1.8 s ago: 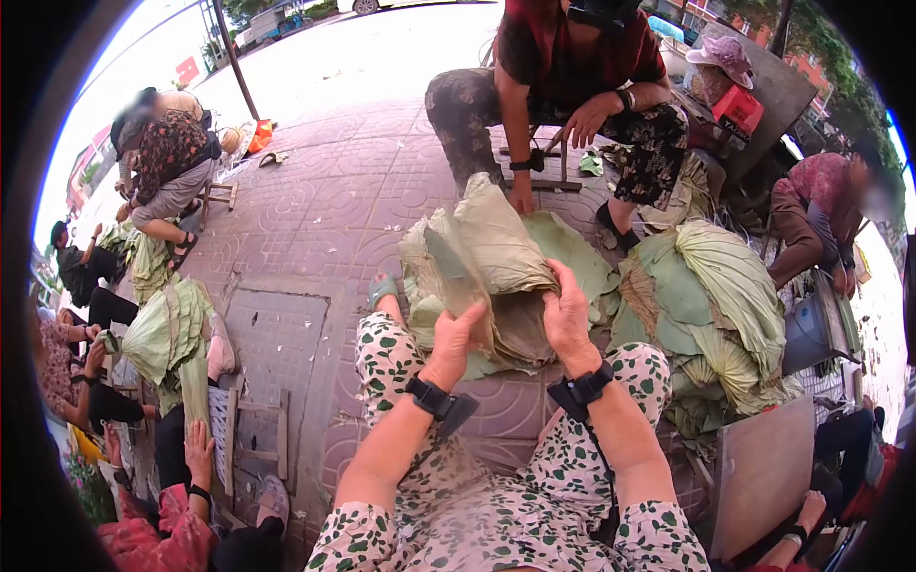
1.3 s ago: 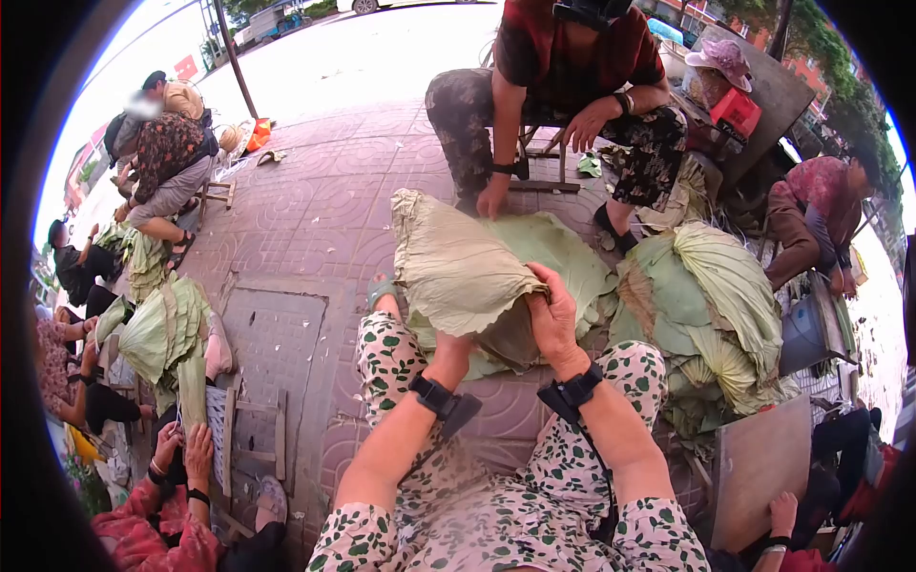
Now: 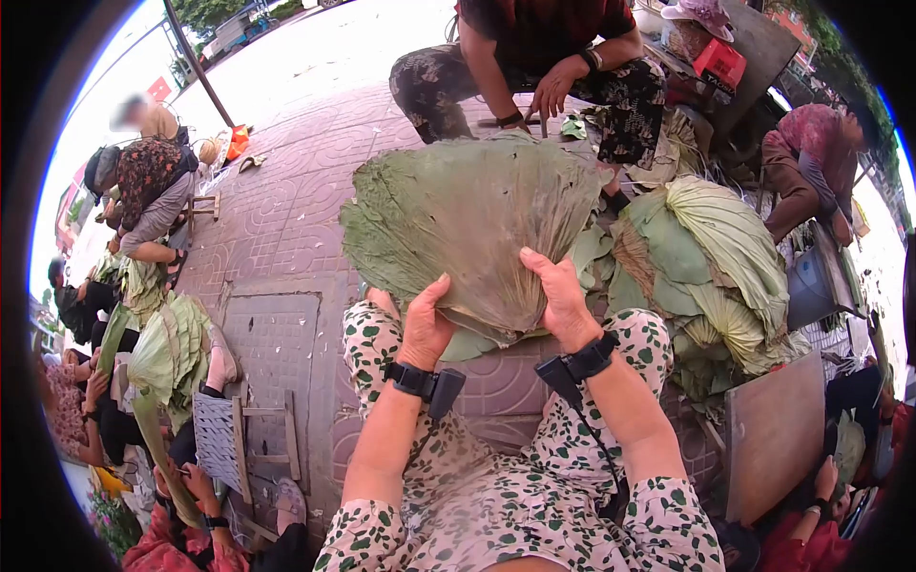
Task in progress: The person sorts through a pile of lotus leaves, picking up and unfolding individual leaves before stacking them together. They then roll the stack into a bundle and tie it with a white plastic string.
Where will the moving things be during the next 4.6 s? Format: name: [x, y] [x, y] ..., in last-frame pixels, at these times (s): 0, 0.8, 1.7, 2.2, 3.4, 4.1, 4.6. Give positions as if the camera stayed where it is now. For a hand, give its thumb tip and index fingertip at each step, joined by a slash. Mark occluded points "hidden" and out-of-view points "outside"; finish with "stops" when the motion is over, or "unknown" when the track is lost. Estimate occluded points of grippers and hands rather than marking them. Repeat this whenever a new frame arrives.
green and tan lotus leaf bunch: [475, 232] [483, 243] [471, 237] [483, 237] [417, 255] [412, 263] [451, 250]
left hand: [446, 276]/[458, 266] [451, 279]/[460, 269] [471, 293]/[466, 272] [476, 291]/[475, 270] [460, 284]/[469, 282] [460, 289]/[465, 280] [457, 301]/[463, 294]
right hand: [525, 254]/[521, 237] [523, 255]/[518, 246] [506, 266]/[507, 247] [516, 258]/[510, 244] [482, 311]/[482, 273] [478, 301]/[475, 278] [544, 234]/[539, 233]

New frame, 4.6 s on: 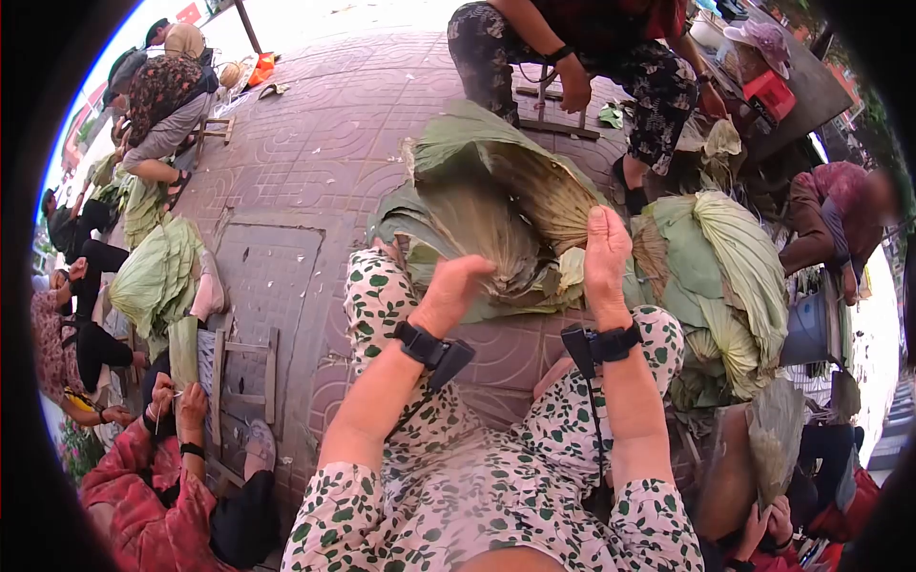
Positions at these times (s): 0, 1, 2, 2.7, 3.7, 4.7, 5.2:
green and tan lotus leaf bunch: [490, 207] [468, 212] [476, 215] [472, 212] [474, 228] [471, 219] [473, 213]
left hand: [484, 263]/[492, 256] [486, 260]/[498, 257] [498, 274]/[506, 246] [495, 272]/[504, 253] [507, 266]/[510, 244] [498, 268]/[503, 248] [493, 263]/[498, 248]
right hand: [593, 212]/[584, 209] [518, 269]/[522, 239] unknown

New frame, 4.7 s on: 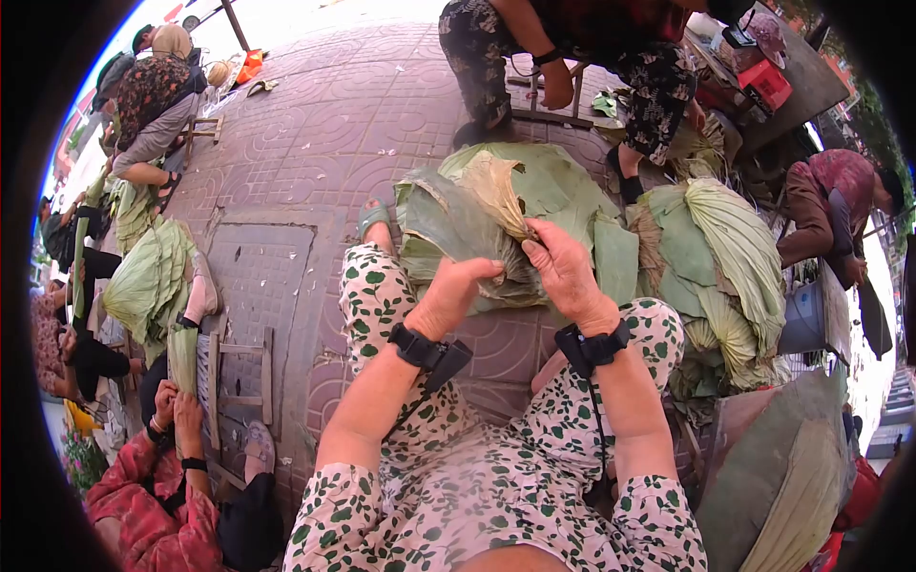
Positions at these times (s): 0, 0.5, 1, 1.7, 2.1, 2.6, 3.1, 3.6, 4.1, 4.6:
right hand: [528, 246]/[527, 223] [536, 245]/[536, 219] [507, 277]/[506, 232] [507, 290]/[514, 235] [503, 296]/[513, 236] [501, 291]/[512, 238] stops

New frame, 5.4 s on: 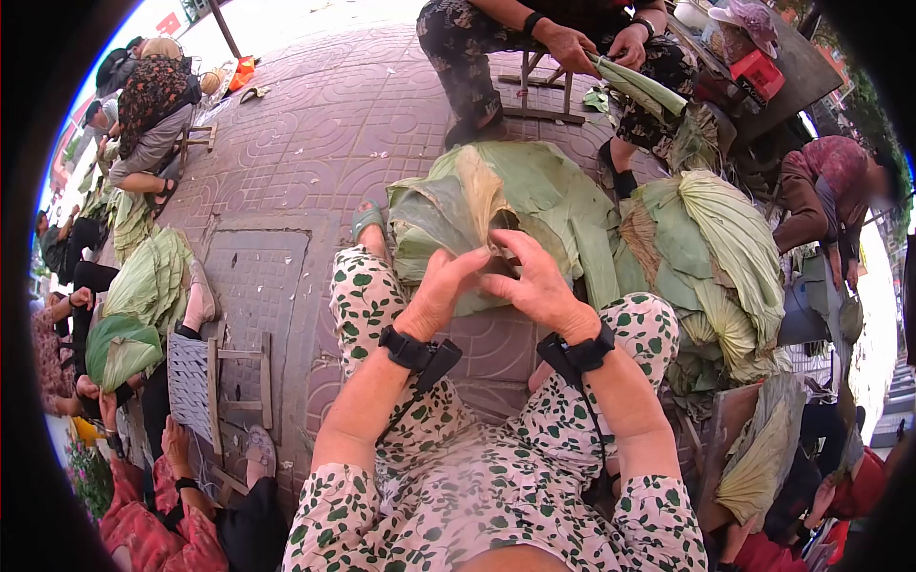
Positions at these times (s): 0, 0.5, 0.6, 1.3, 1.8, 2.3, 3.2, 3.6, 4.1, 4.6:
green and tan lotus leaf bunch: [458, 210] [459, 209] [459, 209] [460, 210] [460, 211] [454, 206] [477, 228] [476, 200] [486, 215] [504, 217]
right hand: [488, 284]/[497, 233] [488, 283]/[497, 233] [488, 284]/[497, 233] [488, 277]/[496, 235] [494, 266]/[500, 229] [495, 266]/[496, 230] [497, 280]/[507, 234] [513, 262]/[520, 238] [519, 261]/[524, 237] [522, 263]/[531, 248]

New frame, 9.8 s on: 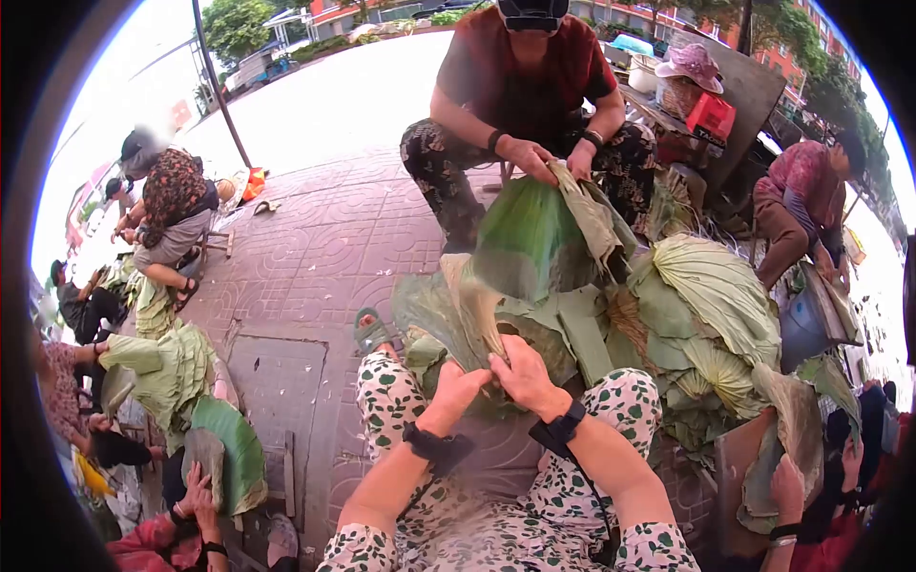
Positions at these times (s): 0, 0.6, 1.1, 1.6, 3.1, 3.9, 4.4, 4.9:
green and tan lotus leaf bunch: [455, 317] [439, 334] [448, 361] [435, 328] [414, 279] [413, 277] [419, 274] [448, 258]
left hand: [490, 373]/[494, 357] [486, 389]/[488, 371] [499, 404]/[499, 388] [488, 381]/[488, 365] [449, 292]/[449, 304] [450, 293]/[455, 302] [451, 291]/[456, 300] [459, 286]/[462, 297]
right hand: [494, 358]/[495, 342] [489, 365]/[483, 350] [496, 376]/[491, 368] [488, 351]/[480, 339] [450, 298]/[455, 283] [447, 302]/[451, 283] [450, 302]/[451, 283] [461, 304]/[467, 282]

